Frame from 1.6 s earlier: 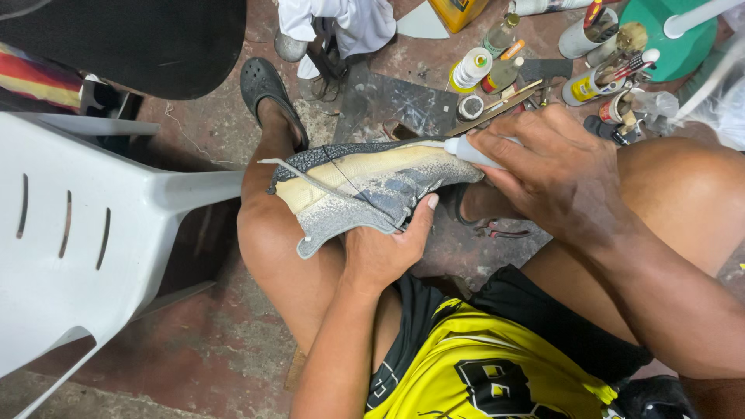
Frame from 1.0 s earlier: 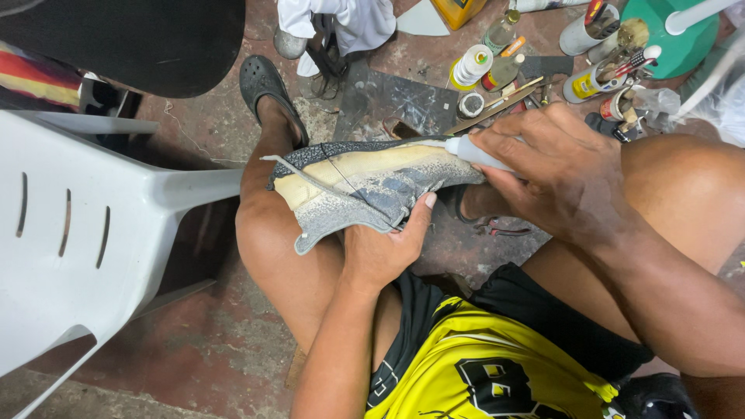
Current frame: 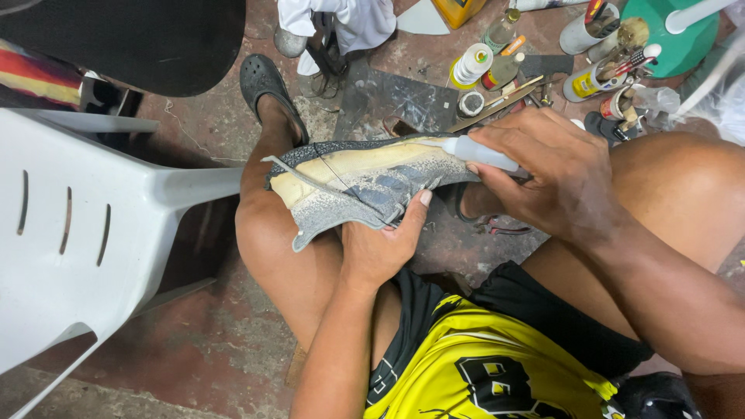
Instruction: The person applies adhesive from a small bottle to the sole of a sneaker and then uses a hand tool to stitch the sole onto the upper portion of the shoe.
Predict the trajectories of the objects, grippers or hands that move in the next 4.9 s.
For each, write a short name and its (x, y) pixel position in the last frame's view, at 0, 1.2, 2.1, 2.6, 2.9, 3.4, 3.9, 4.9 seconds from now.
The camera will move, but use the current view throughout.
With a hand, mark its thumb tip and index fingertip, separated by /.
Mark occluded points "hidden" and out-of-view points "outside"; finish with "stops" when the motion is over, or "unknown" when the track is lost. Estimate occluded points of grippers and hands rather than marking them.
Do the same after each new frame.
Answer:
gray knit sneaker with cream sole: (368, 182) (369, 180) (367, 180) (367, 180) (367, 180) (378, 171) (378, 162) (425, 161)
small translucent glue bottle: (480, 152) (508, 141) (492, 150) (490, 153) (493, 152) outside (600, 14) (535, 42)
left hand: (425, 197)/(419, 176) (422, 195)/(414, 176) (424, 193)/(417, 174) (426, 195)/(416, 174) (425, 195)/(416, 174) (416, 191)/(406, 175) (421, 184)/(403, 164) (458, 189)/(449, 168)
right hand: (477, 166)/(475, 133) (497, 150)/(505, 119) (484, 163)/(489, 131) (480, 165)/(484, 130) (483, 162)/(491, 130) outside/(742, 29) (594, 11)/outside (666, 27)/(641, 25)

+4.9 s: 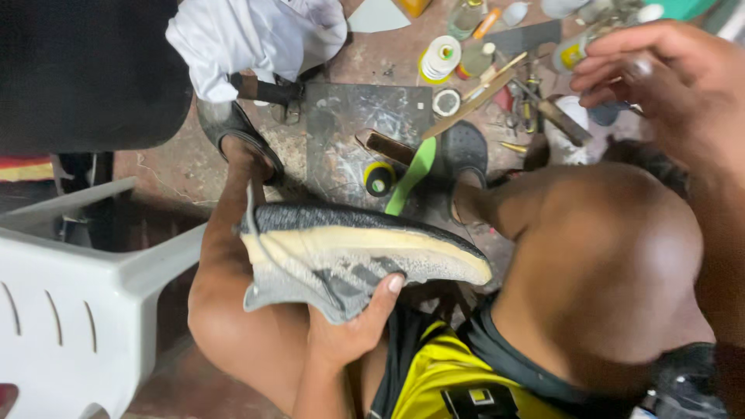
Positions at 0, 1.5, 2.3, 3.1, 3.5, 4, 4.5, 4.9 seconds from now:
gray knit sneaker with cream sole: (355, 256) (342, 282) (340, 281) (352, 285) (359, 278) (352, 278) stops
left hand: (393, 282)/(382, 260) (360, 321)/(357, 299) (358, 331)/(355, 302) (377, 338)/(368, 306) (383, 335)/(375, 306) (366, 311)/(361, 290) (367, 303)/(362, 283) (364, 299)/(361, 279)
right hand: (631, 59)/(603, 49) (398, 281)/(370, 242) (403, 264)/(374, 243) (396, 266)/(368, 251) (392, 248)/(375, 259) (420, 269)/(384, 247) (417, 277)/(384, 246) (415, 258)/(387, 239)

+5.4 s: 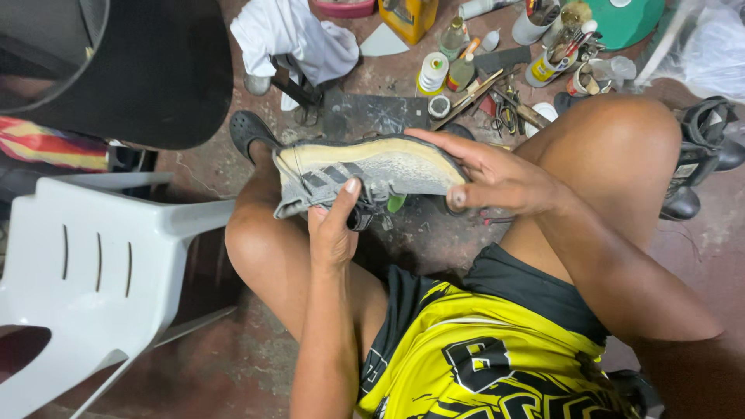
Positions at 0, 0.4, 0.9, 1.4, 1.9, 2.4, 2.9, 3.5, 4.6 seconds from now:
gray knit sneaker with cream sole: (363, 172) (399, 185) (408, 187) (408, 234) (419, 254) (441, 282) (428, 305) (405, 301) (429, 216)
left hand: (354, 187)/(349, 161) (355, 186)/(374, 169) (360, 191)/(384, 177) (414, 343)/(388, 324) (430, 250)/(416, 212) (433, 294)/(431, 260) (422, 315)/(423, 283) (411, 312)/(407, 277) (405, 222)/(395, 210)
right hand: (452, 197)/(410, 134) (424, 229)/(413, 133) (422, 198)/(420, 129) (431, 202)/(413, 181) (442, 248)/(423, 207) (470, 291)/(463, 259) (459, 314)/(447, 298) (425, 309)/(413, 293) (485, 146)/(489, 143)

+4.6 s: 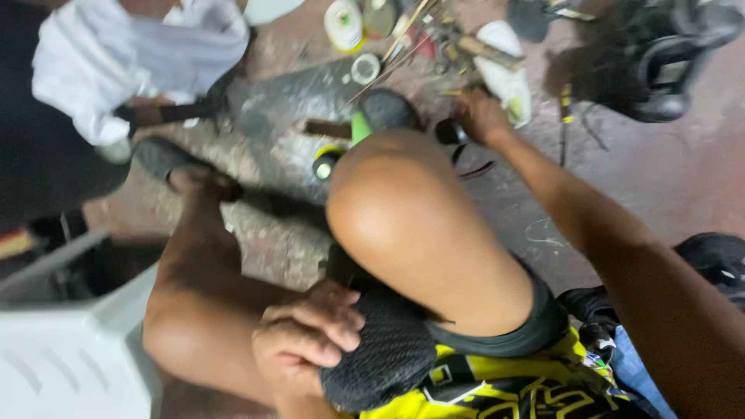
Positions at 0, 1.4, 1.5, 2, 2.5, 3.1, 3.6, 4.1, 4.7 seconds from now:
gray knit sneaker with cream sole: (375, 349) (371, 403) (365, 403) (373, 408) (376, 405) (379, 396) (369, 404) (369, 414) (372, 409)
brass-handled stitching awl: (452, 92) (475, 339) (464, 350) (441, 405) (444, 400) hidden hidden hidden hidden
left hand: (344, 374)/(330, 357) (393, 386)/(372, 359) (391, 388)/(371, 362) (400, 403)/(377, 379) (400, 400)/(375, 370) (403, 389)/(381, 357) (392, 387)/(378, 361) (401, 403)/(394, 370) (413, 407)/(391, 375)
right hand: (455, 108)/(459, 102) (503, 340)/(475, 321) (492, 354)/(463, 338) (465, 382)/(411, 387) (463, 378)/(403, 382) (474, 399)/(407, 382) (452, 384)/(405, 384) (479, 350)/(435, 352) (487, 359)/(499, 329)

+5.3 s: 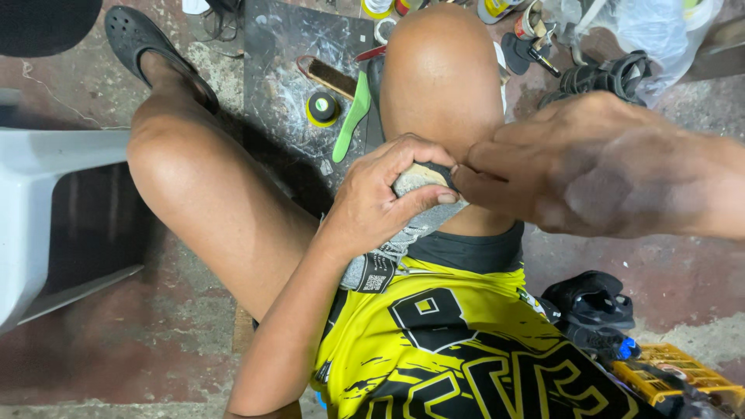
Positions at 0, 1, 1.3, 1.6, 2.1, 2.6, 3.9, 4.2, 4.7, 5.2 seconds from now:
gray knit sneaker with cream sole: (410, 219) (356, 176) (368, 167) (362, 166) (343, 167) (374, 163) (446, 161) (444, 155) (439, 159) (435, 161)
brass-handled stitching awl: hidden (487, 161) (490, 160) (483, 161) (536, 161) (613, 160) stops
thin black thread: hidden hidden hidden hidden hidden hidden (298, 172) (312, 175) (336, 179) (327, 183)
left hand: (455, 196)/(446, 156) (349, 232)/(341, 214) (359, 194)/(362, 160) (366, 212)/(373, 160) (365, 174)/(368, 165) (210, 220)/(210, 217) (186, 173)/(188, 178) (232, 188)/(211, 192) (350, 210)/(354, 179) (347, 222)/(350, 192)
right hand: (518, 201)/(467, 182) (517, 174)/(502, 160) (524, 179)/(508, 164) (516, 182)/(498, 160) (481, 162)/(491, 162) (367, 241)/(331, 204) (447, 186)/(471, 196) (438, 184)/(463, 190) (426, 191)/(451, 195) (422, 194)/(444, 196)

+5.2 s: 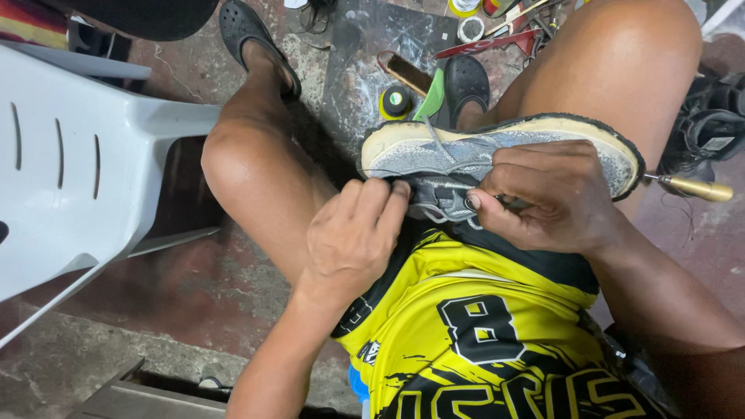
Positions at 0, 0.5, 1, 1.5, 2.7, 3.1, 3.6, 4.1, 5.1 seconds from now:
gray knit sneaker with cream sole: (491, 161) (489, 162) (482, 170) (451, 190) (407, 202) (408, 200) (407, 201) (412, 204) (400, 200)
brass-handled stitching awl: (694, 186) (694, 186) (694, 186) (694, 186) (551, 152) (558, 151) (568, 151) (578, 150) hidden
thin black thread: (382, 171) (404, 192) hidden hidden hidden hidden hidden hidden hidden
left hand: (395, 211)/(402, 182) (407, 212)/(397, 205) (403, 253)/(402, 247) (415, 248)/(414, 238) (376, 246)/(379, 237) (376, 244)/(378, 233) (374, 240)/(376, 229) (369, 243)/(372, 230) (359, 243)/(362, 228)
right hand: (473, 193)/(496, 198) (467, 198)/(497, 201) (441, 231)/(468, 223) (413, 272)/(419, 254) (596, 188)/(570, 165) (573, 192)/(558, 170) (563, 182)/(561, 169) (573, 185)/(580, 162) (575, 173)/(581, 157)

